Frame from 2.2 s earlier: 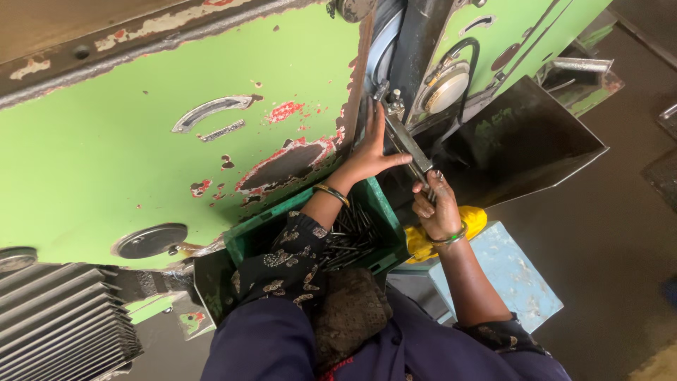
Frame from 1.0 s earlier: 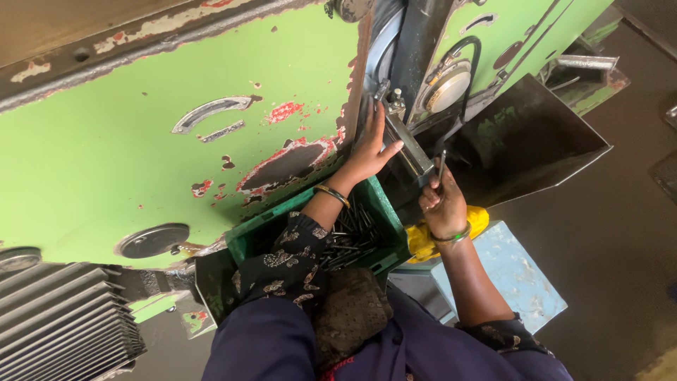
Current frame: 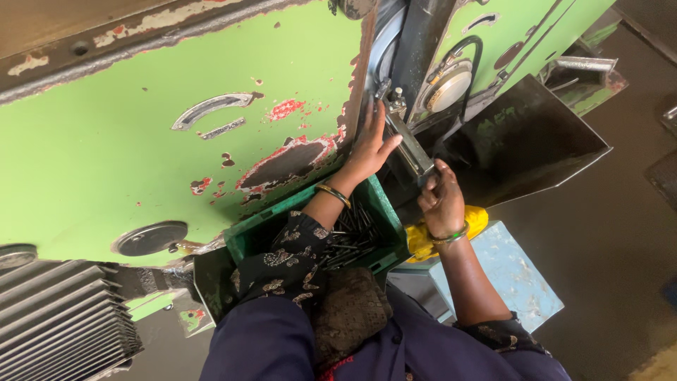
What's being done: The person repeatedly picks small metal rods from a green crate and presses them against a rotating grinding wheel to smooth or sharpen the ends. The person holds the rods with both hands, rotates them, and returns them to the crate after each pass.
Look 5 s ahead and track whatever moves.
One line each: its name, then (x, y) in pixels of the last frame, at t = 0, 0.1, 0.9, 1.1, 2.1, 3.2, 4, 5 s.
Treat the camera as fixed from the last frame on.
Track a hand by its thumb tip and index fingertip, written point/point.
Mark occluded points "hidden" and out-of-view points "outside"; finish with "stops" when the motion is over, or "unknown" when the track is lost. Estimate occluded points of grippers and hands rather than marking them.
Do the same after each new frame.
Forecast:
small metal rod: (429, 182) (430, 182) (440, 183) (447, 174) (419, 178) hidden hidden hidden
left hand: (400, 139)/(379, 100) (398, 135)/(379, 99) (402, 147)/(380, 104) (399, 141)/(379, 103) (406, 154)/(377, 103) (395, 138)/(376, 102) (364, 207)/(372, 166) (346, 206)/(348, 176)
right hand: (448, 171)/(438, 163) (452, 171)/(443, 165) (446, 180)/(444, 172) (452, 173)/(446, 163) (443, 173)/(427, 157) (444, 170)/(425, 157) (451, 166)/(434, 155) (356, 265)/(325, 231)

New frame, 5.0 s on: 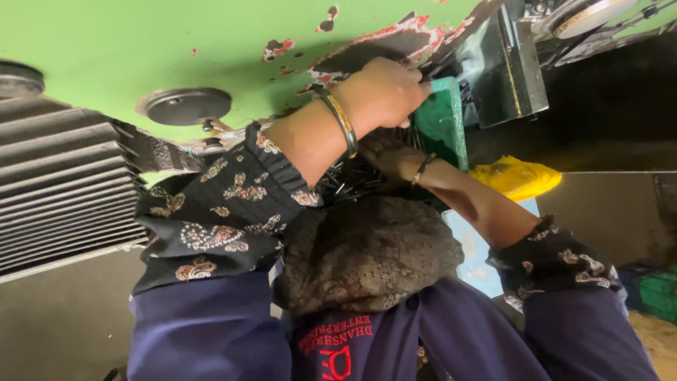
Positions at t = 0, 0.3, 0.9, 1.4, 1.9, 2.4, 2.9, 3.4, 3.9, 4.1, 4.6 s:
left hand: (404, 124)/(418, 90) (407, 132)/(426, 100) (393, 137)/(420, 103) (390, 133)/(418, 99) (391, 121)/(420, 85) (391, 123)/(422, 87) (401, 121)/(437, 84) (404, 121)/(440, 86) (406, 120)/(442, 84) (404, 123)/(441, 87) (403, 122)/(437, 86)
right hand: (380, 188)/(358, 144) (357, 163)/(349, 138) (371, 178)/(351, 154) (343, 154)/(334, 137) (339, 143)/(330, 127) (354, 162)/(333, 139) (354, 144)/(345, 133) (358, 157)/(350, 130) (364, 161)/(356, 135) (359, 170)/(352, 138) (364, 174)/(355, 141)

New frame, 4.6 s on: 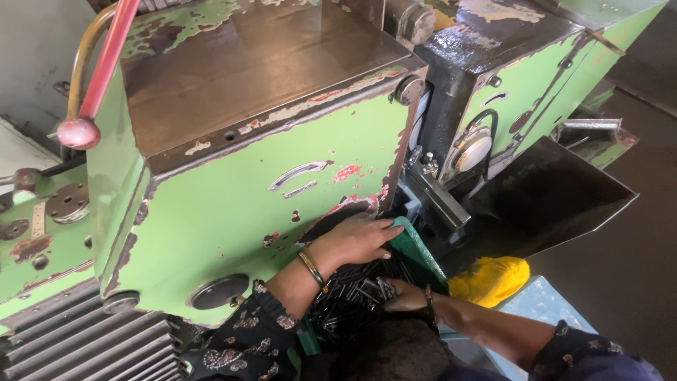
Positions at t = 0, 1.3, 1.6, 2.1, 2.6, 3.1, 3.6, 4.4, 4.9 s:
bunch of small metal rods: (379, 291) (382, 277) (384, 274) (419, 270) (486, 227) (482, 239) stops
left hand: (386, 259)/(401, 226) (386, 257)/(401, 224) (385, 257)/(401, 225) (389, 250)/(408, 221) (417, 229)/(440, 209) (438, 186)/(406, 157) (452, 204)/(414, 156) (448, 209)/(414, 158) (447, 209)/(411, 159)
right hand: (376, 313)/(361, 286) (372, 287)/(363, 269) (371, 280)/(364, 259) (413, 269)/(404, 269) (487, 220)/(476, 212) (474, 222)/(470, 232) (473, 230)/(469, 229) (481, 221)/(478, 218) (472, 229)/(468, 228)

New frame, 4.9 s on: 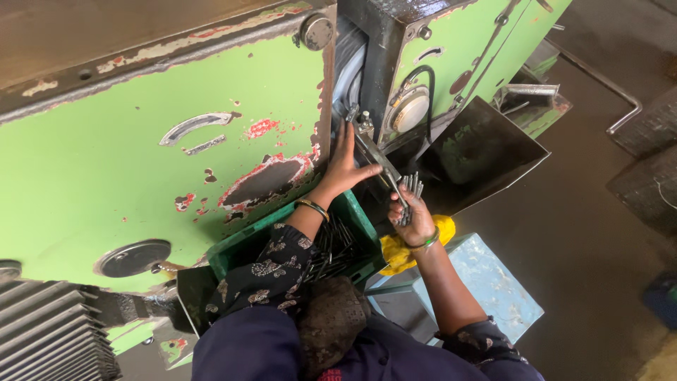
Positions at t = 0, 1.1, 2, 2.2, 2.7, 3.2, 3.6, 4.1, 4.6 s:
left hand: (382, 169)/(348, 118) (381, 178)/(347, 122) (383, 182)/(345, 121) (382, 180)/(347, 122) (380, 173)/(347, 126) (374, 162)/(350, 123) (367, 154)/(351, 123) (375, 165)/(350, 122) (382, 183)/(347, 122)

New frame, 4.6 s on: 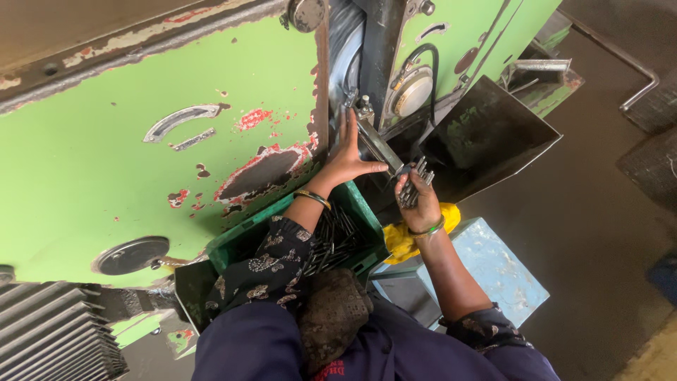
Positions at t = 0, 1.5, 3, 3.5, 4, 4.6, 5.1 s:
left hand: (385, 170)/(347, 107) (371, 143)/(350, 107) (384, 169)/(346, 107) (365, 136)/(349, 107) (384, 169)/(347, 109) (368, 142)/(350, 110) (385, 171)/(347, 109)
right hand: (414, 169)/(414, 165) (417, 170)/(411, 167) (408, 171)/(396, 161) (417, 173)/(417, 168) (428, 167)/(419, 165) (419, 174)/(405, 155) (408, 174)/(397, 160)

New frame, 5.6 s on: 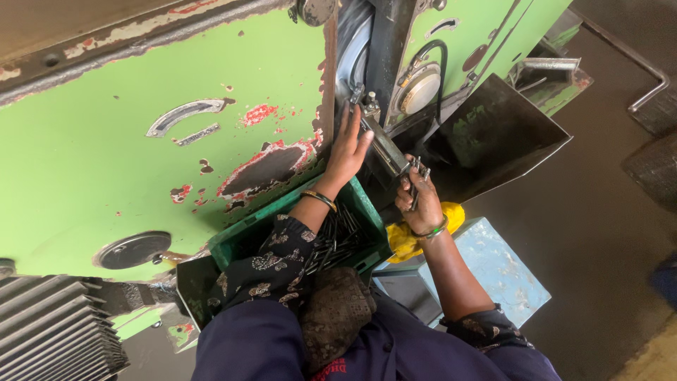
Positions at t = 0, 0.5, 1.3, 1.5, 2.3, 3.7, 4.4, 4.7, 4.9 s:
left hand: (374, 134)/(355, 102) (383, 153)/(354, 105) (389, 166)/(352, 103) (389, 165)/(353, 104) (387, 165)/(352, 104) (377, 137)/(354, 101) (378, 145)/(355, 105) (374, 139)/(355, 104) (387, 164)/(352, 104)
right hand: (417, 170)/(410, 159) (435, 166)/(422, 166) (416, 172)/(404, 153) (416, 168)/(403, 158) (431, 166)/(421, 161) (418, 171)/(418, 158) (434, 166)/(420, 158) (421, 174)/(406, 153) (416, 171)/(400, 154)

